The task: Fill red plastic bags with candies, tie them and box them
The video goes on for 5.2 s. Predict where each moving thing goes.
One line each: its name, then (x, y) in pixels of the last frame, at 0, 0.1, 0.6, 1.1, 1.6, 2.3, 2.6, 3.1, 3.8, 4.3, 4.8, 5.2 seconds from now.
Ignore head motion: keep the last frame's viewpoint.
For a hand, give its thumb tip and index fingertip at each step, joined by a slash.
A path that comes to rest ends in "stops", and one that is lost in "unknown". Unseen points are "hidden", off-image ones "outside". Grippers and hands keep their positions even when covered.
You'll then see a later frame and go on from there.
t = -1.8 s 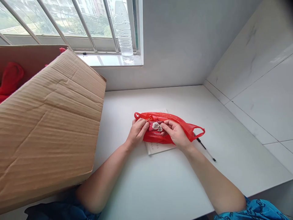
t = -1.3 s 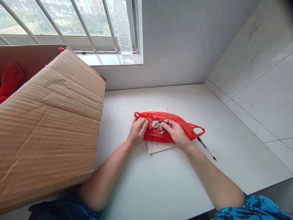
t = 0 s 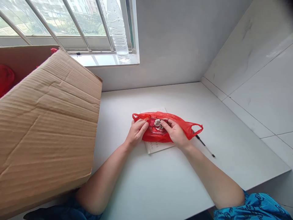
dark red candy packet with white emblem: (156, 123) (161, 118) (161, 122) hidden hidden hidden hidden hidden hidden hidden hidden hidden
dark red candy packet with white lettering: hidden hidden (158, 135) (161, 126) (160, 125) (157, 127) (157, 127) (170, 123) hidden hidden hidden hidden
left hand: (148, 123)/(149, 132) (148, 124)/(150, 132) (157, 138)/(155, 132) (153, 128)/(157, 129) (151, 126)/(152, 124) (148, 124)/(148, 129) (151, 126)/(149, 131) (149, 124)/(149, 131) (151, 124)/(152, 126) (151, 127)/(155, 121) (152, 126)/(152, 130) (152, 127)/(152, 131)
right hand: (162, 120)/(159, 123) (166, 118)/(163, 119) (169, 118)/(166, 117) (165, 120)/(167, 116) (161, 124)/(158, 122) (162, 122)/(160, 129) (160, 123)/(162, 131) (165, 124)/(165, 126) (163, 130)/(162, 121) (168, 122)/(165, 118) (164, 122)/(162, 125) (162, 124)/(160, 125)

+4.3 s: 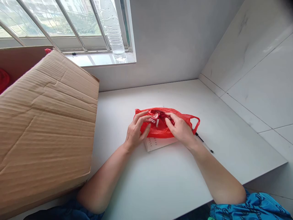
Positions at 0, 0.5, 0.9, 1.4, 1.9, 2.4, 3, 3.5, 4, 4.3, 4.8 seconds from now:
red plastic bag: (164, 123) (165, 124) (165, 125) (165, 125) (162, 124) (165, 125) (169, 124) stops
red candy packet with green and gold print: (153, 119) (155, 121) (155, 124) (154, 124) (159, 122) stops
left hand: (150, 125)/(152, 119) (150, 125)/(150, 128) (150, 125)/(150, 130) (147, 122)/(145, 129) (148, 122)/(153, 125) (153, 126)/(154, 118) (155, 128)/(154, 133) (152, 126)/(151, 134) (155, 130)/(154, 131) (157, 131)/(155, 133) (156, 129)/(156, 132)
right hand: (166, 120)/(163, 116) (161, 120)/(160, 123) (160, 122)/(157, 123) (157, 131)/(163, 134) (175, 118)/(177, 127) (182, 127)/(179, 129) (162, 123)/(159, 124) (164, 126)/(158, 115) (165, 123)/(165, 127) (164, 123)/(164, 127) (165, 121)/(167, 126)

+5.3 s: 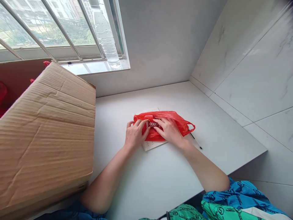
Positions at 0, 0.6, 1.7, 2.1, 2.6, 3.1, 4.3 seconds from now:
dark red candy packet with white emblem: hidden (159, 125) (160, 124) (158, 119) (158, 123) (153, 127) (150, 129)
left hand: (148, 127)/(148, 120) (148, 128)/(146, 125) (144, 125)/(147, 124) (143, 126)/(142, 117) (144, 126)/(142, 115) (145, 124)/(147, 126) (145, 127)/(146, 133)
right hand: (156, 126)/(153, 122) (157, 127)/(158, 129) (160, 126)/(158, 125) (165, 117)/(162, 118) (161, 121)/(158, 122) (156, 124)/(151, 123) (151, 134)/(148, 126)

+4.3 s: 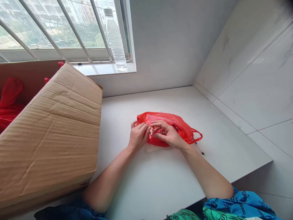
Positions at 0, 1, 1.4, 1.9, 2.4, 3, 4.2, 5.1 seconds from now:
dark red candy packet with white emblem: (153, 131) (155, 130) (157, 130) (155, 130) (154, 131) (154, 130) (157, 125) (164, 131)
left hand: (149, 128)/(149, 134) (152, 130)/(149, 131) (151, 127)/(149, 132) (149, 127)/(148, 130) (154, 127)/(153, 131) (157, 130)/(155, 131) (148, 124)/(149, 128) (162, 143)/(162, 132)
right hand: (154, 135)/(151, 128) (160, 127)/(159, 128) (161, 125)/(161, 129) (162, 124)/(161, 128) (160, 125)/(160, 128) (161, 125)/(159, 126) (161, 124)/(158, 125) (173, 144)/(170, 140)

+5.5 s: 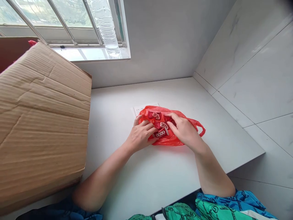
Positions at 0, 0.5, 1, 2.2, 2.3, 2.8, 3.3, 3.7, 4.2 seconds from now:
dark red candy packet with gold lettering: hidden (167, 117) (156, 125) (156, 122) (156, 122) (156, 122) (156, 121) (153, 118) (153, 120)
left hand: (157, 137)/(158, 134) (145, 123)/(147, 123) (152, 126)/(153, 116) (146, 125)/(147, 118) (147, 125)/(148, 118) (146, 124)/(147, 118) (146, 124)/(146, 118) (144, 121)/(144, 114) (145, 122)/(147, 117)
right hand: (170, 124)/(165, 120) (171, 116)/(166, 111) (163, 123)/(157, 116) (164, 120)/(161, 117) (164, 120)/(161, 118) (165, 119)/(162, 119) (165, 119)/(162, 118) (161, 124)/(155, 117) (160, 125)/(155, 121)

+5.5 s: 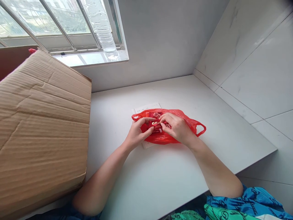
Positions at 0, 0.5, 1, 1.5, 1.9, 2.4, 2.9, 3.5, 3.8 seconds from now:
left hand: (154, 128)/(156, 121) (152, 123)/(151, 128) (150, 123)/(152, 124) (149, 122)/(151, 119) (149, 122)/(150, 118) (149, 123)/(150, 117) (146, 121)/(150, 119) (146, 123)/(152, 117) (146, 123)/(151, 116)
right hand: (164, 123)/(161, 126) (163, 124)/(160, 125) (164, 124)/(162, 121) (164, 123)/(162, 124) (164, 123)/(162, 125) (164, 123)/(162, 125) (161, 126)/(158, 127) (165, 123)/(162, 120) (164, 122)/(161, 118)

